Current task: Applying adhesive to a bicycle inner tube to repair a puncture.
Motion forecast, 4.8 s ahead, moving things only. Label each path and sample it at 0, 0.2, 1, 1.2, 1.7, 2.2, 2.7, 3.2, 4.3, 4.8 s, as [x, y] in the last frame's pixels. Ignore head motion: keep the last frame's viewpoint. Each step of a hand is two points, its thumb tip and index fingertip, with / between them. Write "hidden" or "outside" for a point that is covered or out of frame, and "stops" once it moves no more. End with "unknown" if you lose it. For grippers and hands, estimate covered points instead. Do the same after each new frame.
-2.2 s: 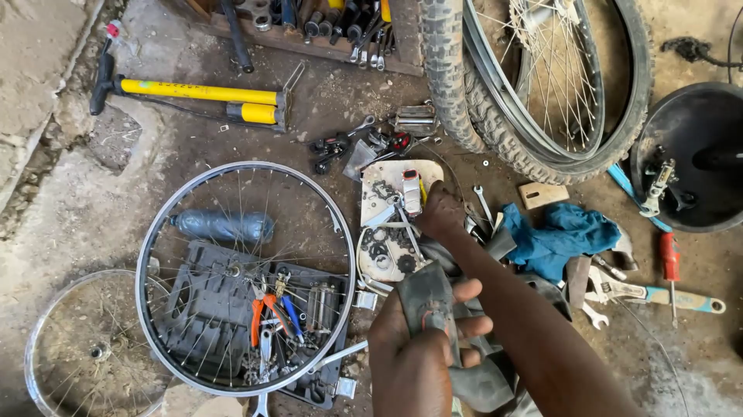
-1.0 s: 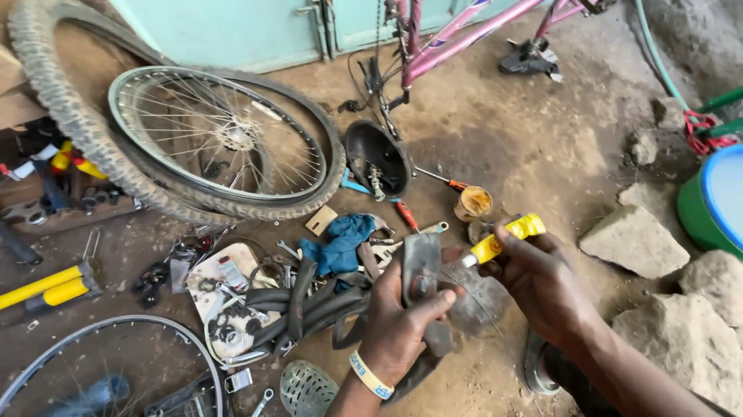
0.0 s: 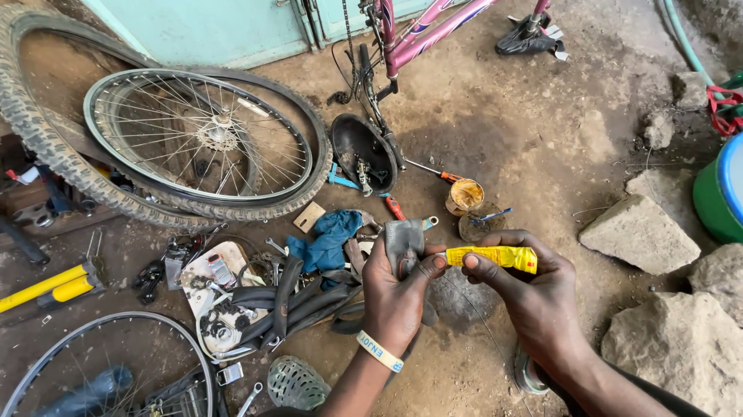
black rubber inner tube: [405, 250] [404, 252] [385, 249] [387, 250] [384, 250] [384, 248] [392, 250] [426, 265] [429, 271] [430, 273]
yellow glue tube: [491, 257] [491, 258] [470, 256] [471, 257] [470, 251] [470, 252] [476, 242] [486, 229] [480, 230] [480, 225]
left hand: [444, 258]/[420, 234] [443, 258]/[421, 235] [427, 257]/[403, 237] [427, 256]/[403, 241] [421, 249]/[404, 236] [419, 247]/[409, 237] [424, 251]/[413, 246] [464, 287]/[455, 265] [467, 297]/[465, 257] [470, 296]/[464, 272]
right hand: [468, 264]/[480, 247] [468, 265]/[480, 248] [464, 255]/[470, 237] [458, 262]/[478, 236] [453, 262]/[456, 245] [447, 264]/[451, 248] [460, 256]/[456, 246] [470, 243]/[476, 237] [458, 252]/[466, 244] [470, 242]/[471, 239]

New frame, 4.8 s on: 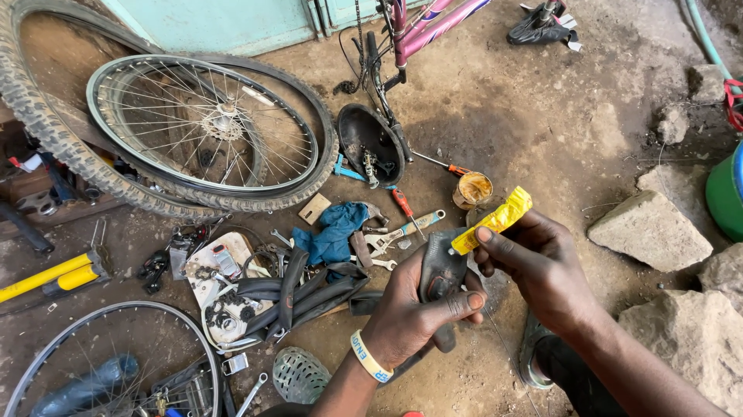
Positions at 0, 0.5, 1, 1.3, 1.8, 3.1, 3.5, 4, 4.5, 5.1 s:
yellow glue tube: [493, 221] [496, 231] [496, 233] [497, 233] [489, 235] [498, 225] [498, 226] [499, 227] [512, 220] [516, 228]
left hand: [483, 295]/[476, 269] [486, 298]/[482, 264] [493, 300]/[484, 272] [491, 300]/[483, 274] [487, 301]/[486, 256] [488, 301]/[480, 269] [488, 300]/[480, 267] [487, 300]/[479, 269] [486, 296]/[482, 262] [487, 296]/[482, 263]
right hand: [482, 238]/[482, 235] [500, 225]/[487, 235] [498, 224]/[488, 236] [494, 226]/[483, 236] [465, 265]/[464, 243] [472, 250]/[479, 236] [472, 252]/[478, 236] [472, 250]/[477, 238] [498, 242]/[491, 231] [483, 250]/[489, 231]

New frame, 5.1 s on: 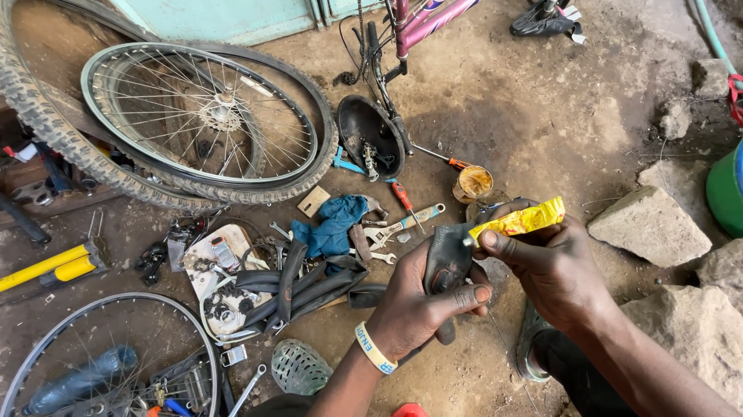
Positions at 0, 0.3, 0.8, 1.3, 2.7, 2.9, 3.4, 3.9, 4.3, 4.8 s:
black rubber inner tube: [448, 262] [445, 261] [444, 263] [447, 260] [391, 232] [393, 232] [383, 232] [378, 231] stops
yellow glue tube: [519, 220] [512, 225] [506, 230] [524, 217] [452, 239] [451, 241] [443, 236] stops
left hand: [489, 288]/[484, 255] [487, 289]/[480, 257] [483, 287]/[478, 252] [486, 286]/[482, 246] [432, 235]/[421, 230] [430, 237]/[420, 216] [418, 230]/[409, 216] [416, 230]/[403, 219] stops
right hand: [485, 243]/[491, 224] [473, 244]/[484, 231] [468, 248]/[479, 231] [496, 235]/[486, 229] [473, 244]/[464, 249] [475, 242]/[461, 248] [475, 243]/[457, 243] [468, 248]/[461, 233] [468, 251]/[469, 232] [475, 251]/[469, 237]

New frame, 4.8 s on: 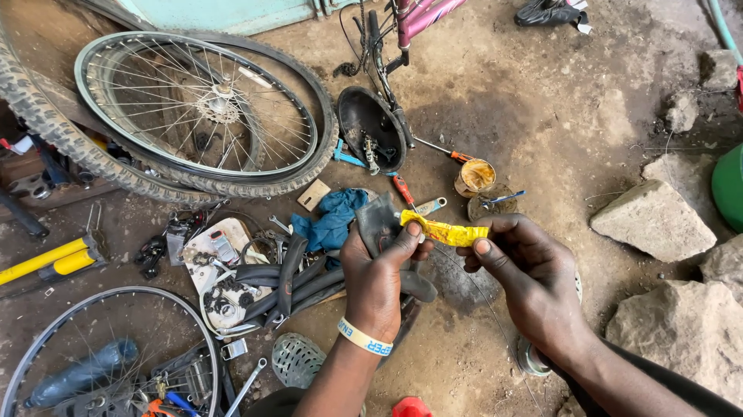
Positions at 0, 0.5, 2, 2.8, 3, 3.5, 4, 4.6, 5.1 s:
black rubber inner tube: [378, 227] [379, 230] [391, 232] [398, 230] [408, 233] [411, 234] [413, 230] [431, 238] [442, 247]
yellow glue tube: [445, 232] [440, 230] [457, 231] [464, 238] [473, 244] [470, 248] [469, 255] [495, 236] [493, 244]
left hand: [416, 224]/[403, 216] [413, 223]/[404, 218] [433, 223]/[419, 227] [440, 232]/[423, 225] [452, 241]/[435, 234] [455, 240]/[434, 230] [459, 248]/[431, 201] [474, 265]/[454, 210] [488, 279]/[476, 222]
right hand: [480, 247]/[474, 233] [486, 241]/[466, 235] [488, 232]/[482, 237] [466, 255]/[469, 229] [468, 251]/[468, 237] [465, 256]/[466, 249] [468, 255]/[466, 257] [489, 243]/[486, 230] [492, 242]/[486, 232]

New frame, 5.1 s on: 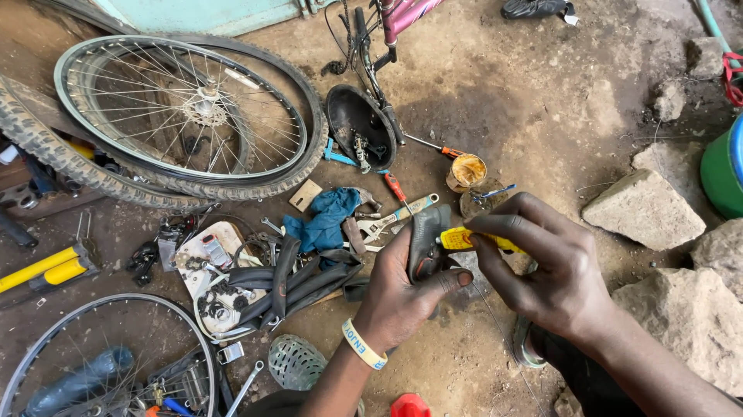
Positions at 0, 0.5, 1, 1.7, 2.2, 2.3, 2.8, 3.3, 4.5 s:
black rubber inner tube: [427, 244] [429, 247] [432, 247] [433, 249] [437, 253] [436, 252] [440, 252] [443, 252] [423, 242]
yellow glue tube: [476, 240] [474, 248] [474, 250] [465, 235] [489, 231] [487, 231] [521, 224] [468, 248] [520, 229]
left hand: [473, 275]/[460, 218] [473, 277]/[464, 226] [474, 280]/[464, 225] [477, 282]/[470, 231] [479, 284]/[476, 234] [479, 284]/[477, 237] [480, 286]/[476, 236] [483, 292]/[470, 227] [469, 275]/[448, 218]
right hand: [475, 238]/[470, 228] [477, 244]/[469, 237] [478, 246]/[471, 239] [485, 237]/[469, 231] [476, 237]/[479, 229] [475, 238]/[478, 227] [490, 235]/[494, 218] [467, 254]/[461, 243] [490, 233]/[488, 221]

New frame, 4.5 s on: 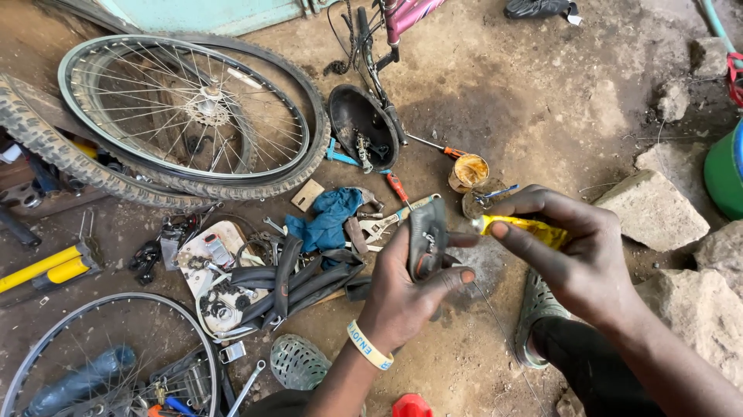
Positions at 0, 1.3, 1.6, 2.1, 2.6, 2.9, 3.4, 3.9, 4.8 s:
black rubber inner tube: [426, 241] [399, 228] [411, 233] [432, 241] [427, 238] [415, 237] [398, 229] [391, 227] [355, 226]
yellow glue tube: [524, 228] [499, 242] [497, 244] [459, 247] [464, 241] [507, 224] [494, 255] [481, 260] [454, 246]
small white cap: hidden [437, 246] [449, 258] [450, 260] [451, 261] [452, 261] [443, 250] [438, 247] [407, 237]
left hand: [472, 275]/[451, 217] [449, 253]/[419, 204] [462, 267]/[427, 197] [485, 292]/[454, 210] [478, 285]/[449, 235] [466, 271]/[433, 207] [454, 256]/[420, 227] [438, 249]/[406, 192] [402, 244]/[368, 197]
right hand: [493, 233]/[491, 220] [473, 247]/[470, 236] [467, 248]/[463, 241] [474, 245]/[456, 243] [471, 241]/[462, 241] [487, 227]/[485, 221] [461, 257]/[460, 252] [453, 276]/[467, 249] [446, 254]/[444, 250]

